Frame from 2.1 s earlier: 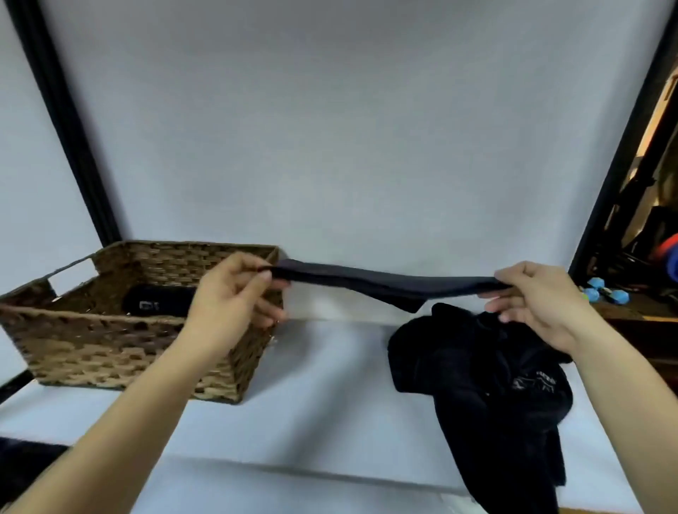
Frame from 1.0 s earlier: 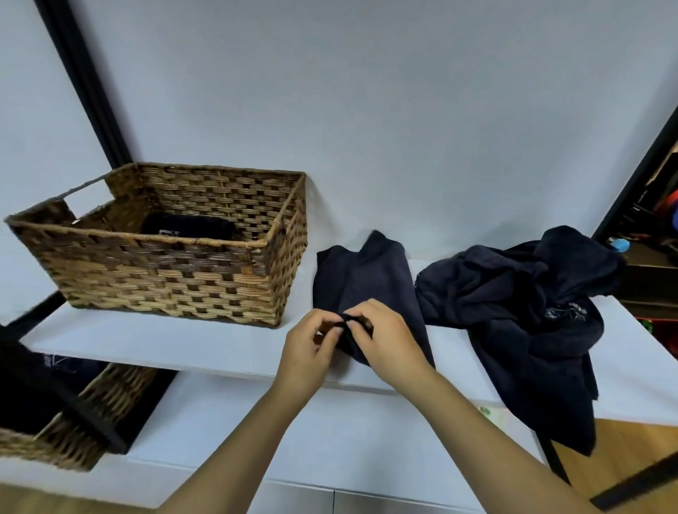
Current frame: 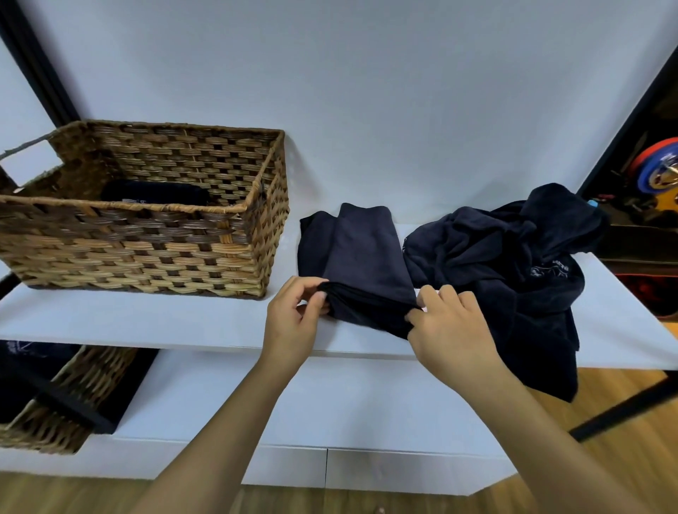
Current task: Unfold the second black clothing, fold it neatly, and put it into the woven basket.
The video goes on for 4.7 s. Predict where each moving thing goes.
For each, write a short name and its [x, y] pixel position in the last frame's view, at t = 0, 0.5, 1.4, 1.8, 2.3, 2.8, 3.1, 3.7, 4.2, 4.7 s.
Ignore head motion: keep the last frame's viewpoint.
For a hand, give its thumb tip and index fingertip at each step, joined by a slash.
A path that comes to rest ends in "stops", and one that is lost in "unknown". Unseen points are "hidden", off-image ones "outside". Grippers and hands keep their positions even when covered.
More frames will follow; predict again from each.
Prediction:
black towel with white logo: [358, 265] [364, 268] [340, 258] [318, 290] [349, 241] [361, 199] [347, 290] [347, 282] stops
left hand: [316, 293]/[326, 283] [320, 287]/[329, 282] [230, 104]/[231, 105] [209, 80]/[208, 85] [277, 77]/[278, 79] [292, 203]/[300, 198] [292, 359]/[303, 347] [312, 335]/[305, 338] [345, 332]/[346, 313] [357, 349]/[369, 321]
right hand: [424, 327]/[430, 336] [416, 322]/[430, 326] [451, 100]/[491, 131] [455, 117]/[489, 86] [443, 91]/[437, 87] [423, 201]/[418, 191] [409, 364]/[395, 349] [390, 337]/[397, 340] [382, 314]/[404, 313] [426, 312]/[428, 315]

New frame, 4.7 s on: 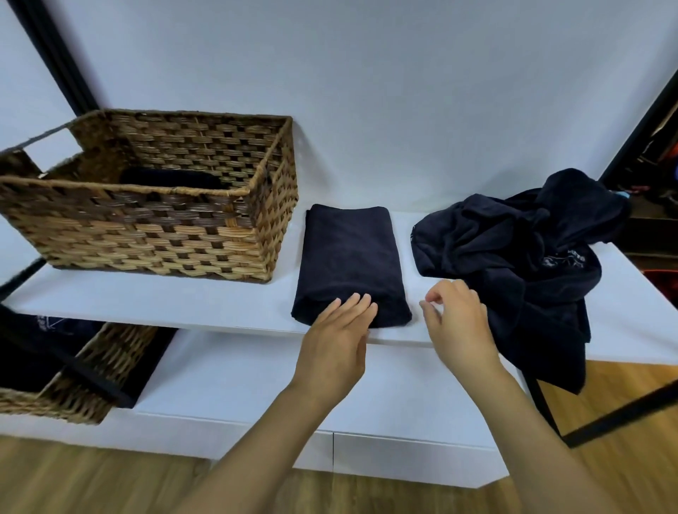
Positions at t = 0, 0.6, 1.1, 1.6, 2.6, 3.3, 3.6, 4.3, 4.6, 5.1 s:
left hand: [359, 333]/[373, 307] [325, 326]/[328, 302] [320, 286]/[309, 314] [338, 321]/[340, 300] [352, 277]/[342, 284] [358, 275]/[338, 295] [352, 267]/[340, 280] [372, 279]/[354, 271] [375, 248]/[342, 259] [365, 289]/[349, 264]
right hand: [430, 299]/[432, 301] [384, 321]/[389, 302] [395, 290]/[412, 320] [389, 289]/[398, 302] [390, 282]/[390, 291] [372, 293]/[385, 295] [375, 261]/[392, 291] [385, 257]/[392, 271] [382, 264]/[391, 275] [387, 241]/[395, 269]

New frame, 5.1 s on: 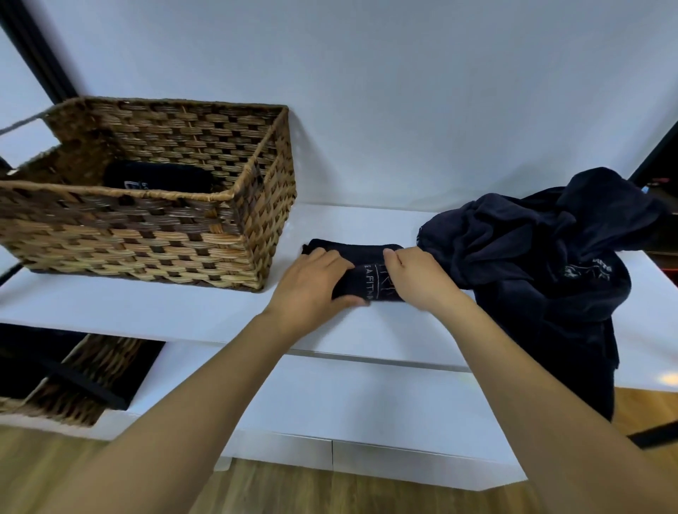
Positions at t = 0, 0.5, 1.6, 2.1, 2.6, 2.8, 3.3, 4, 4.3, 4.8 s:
black towel with white logo: [363, 274] [360, 298] [355, 275] [362, 272] [383, 214] [371, 183] [218, 157] [190, 133] [218, 165] [233, 178]
left hand: [365, 301]/[349, 272] [363, 280]/[345, 297] [370, 281]/[348, 264] [366, 280]/[339, 279] [365, 235]/[359, 233] [333, 199]/[336, 164] [217, 177]/[216, 126] [180, 161]/[189, 143] [207, 186]/[227, 159] [214, 189]/[234, 159]
right hand: [391, 247]/[399, 278] [381, 272]/[395, 293] [376, 242]/[385, 272] [364, 264]/[378, 258] [370, 212]/[370, 198] [353, 201]/[357, 160] [244, 188]/[214, 106] [205, 136]/[225, 126] [230, 164]/[244, 160] [257, 179]/[261, 173]

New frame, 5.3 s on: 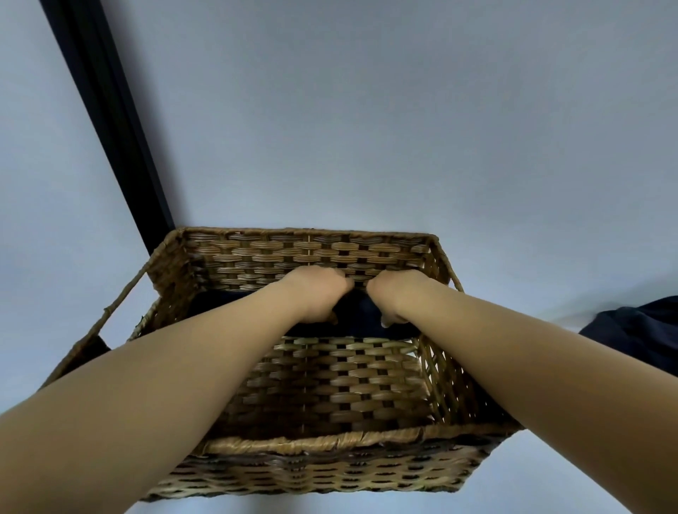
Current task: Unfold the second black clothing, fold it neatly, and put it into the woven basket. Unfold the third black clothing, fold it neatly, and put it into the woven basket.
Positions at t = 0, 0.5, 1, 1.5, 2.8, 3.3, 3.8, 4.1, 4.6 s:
black towel with white logo: [358, 315] [358, 315] [383, 333] stops
black towel with white logo: [644, 335] [644, 335] [644, 335] [644, 335] outside outside outside outside [600, 426]
left hand: [331, 322]/[340, 294] [326, 320]/[338, 296] [380, 219]/[374, 144] [600, 255]/[578, 178] outside outside outside [659, 150]/[664, 170] [647, 465]/[608, 415]
right hand: [384, 323]/[380, 298] [378, 316]/[382, 299] [415, 236]/[427, 160] [601, 278]/[603, 223] outside outside outside outside [660, 458]/[630, 421]

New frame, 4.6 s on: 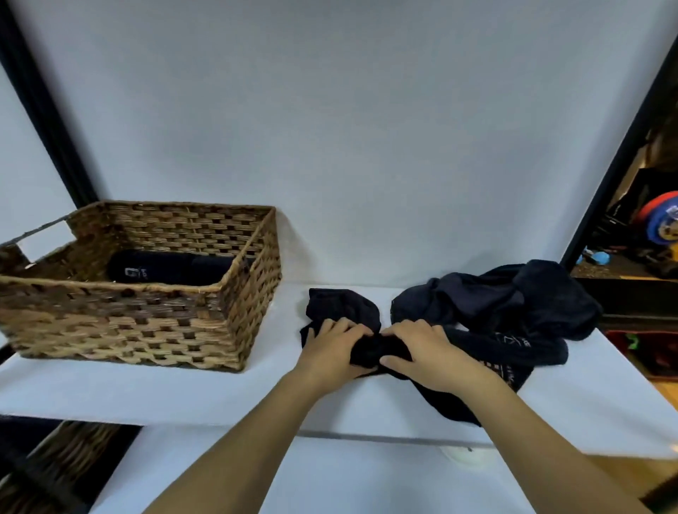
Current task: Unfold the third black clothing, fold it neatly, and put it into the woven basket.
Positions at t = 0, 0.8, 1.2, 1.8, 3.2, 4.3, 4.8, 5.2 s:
black towel with white logo: [390, 352] [374, 394] [347, 409] [335, 395] outside outside outside outside
left hand: [378, 362]/[371, 333] [325, 383]/[330, 363] [288, 356]/[286, 346] [253, 374]/[257, 389] outside outside outside outside
right hand: [385, 355]/[385, 336] [405, 392]/[411, 383] [361, 372]/[377, 384] [359, 346]/[361, 355] outside [190, 506]/[175, 503] outside outside

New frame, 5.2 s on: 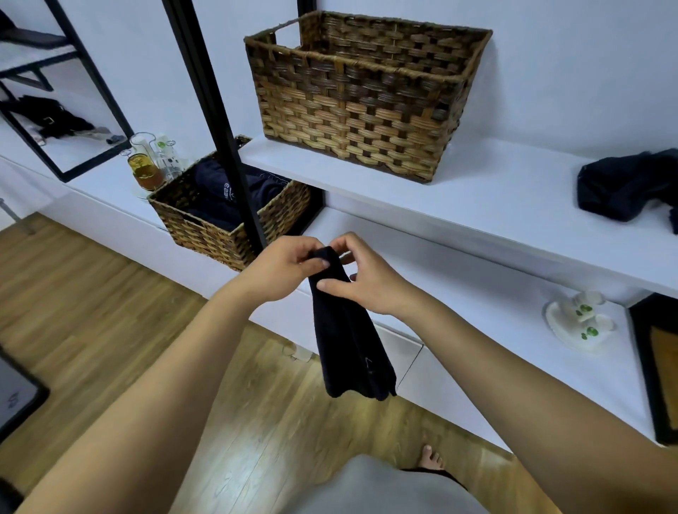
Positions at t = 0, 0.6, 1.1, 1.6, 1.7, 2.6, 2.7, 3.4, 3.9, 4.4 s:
black towel with white logo: [347, 334] [312, 301] [282, 278] [385, 318] [400, 326] [380, 293] [384, 306] [360, 305] [359, 319] [349, 319]
left hand: [322, 261]/[328, 264] [285, 227]/[293, 232] [203, 184]/[213, 184] [357, 273]/[358, 246] [365, 269]/[364, 258] [370, 237]/[371, 247] [362, 236]/[368, 246] [350, 234]/[363, 248] [349, 235]/[350, 244] [353, 246]/[367, 260]
right hand: [322, 283]/[331, 266] [352, 295]/[354, 299] [369, 296]/[375, 304] [354, 261]/[354, 256] [364, 259]/[365, 253] [380, 251]/[365, 251] [372, 249]/[367, 245] [362, 259]/[372, 252] [366, 265]/[380, 264] [354, 264]/[373, 258]

